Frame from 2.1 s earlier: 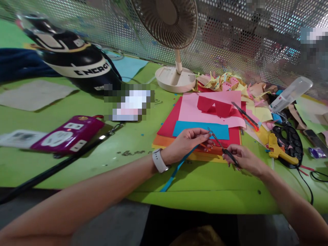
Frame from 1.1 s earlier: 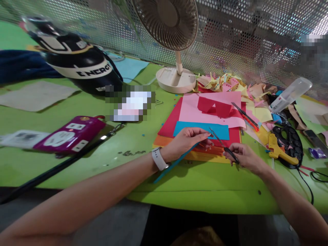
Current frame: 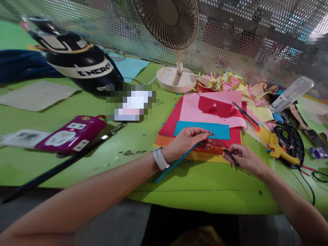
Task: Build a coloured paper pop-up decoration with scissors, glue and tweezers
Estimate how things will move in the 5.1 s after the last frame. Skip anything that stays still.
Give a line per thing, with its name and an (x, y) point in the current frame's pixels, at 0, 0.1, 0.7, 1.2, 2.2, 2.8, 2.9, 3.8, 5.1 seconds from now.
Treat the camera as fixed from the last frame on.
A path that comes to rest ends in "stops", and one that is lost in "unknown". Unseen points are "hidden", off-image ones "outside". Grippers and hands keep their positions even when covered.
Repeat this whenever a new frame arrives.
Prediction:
thin blue paper strip: (182, 157) (182, 157) (183, 156) (183, 155) (185, 152) (185, 151) (185, 151) (186, 151) (187, 149)

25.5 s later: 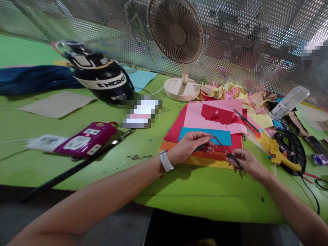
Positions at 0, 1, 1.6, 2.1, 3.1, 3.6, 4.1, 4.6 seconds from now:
thin blue paper strip: (199, 147) (200, 146) (200, 146) (202, 145) (210, 137) (211, 138) stops

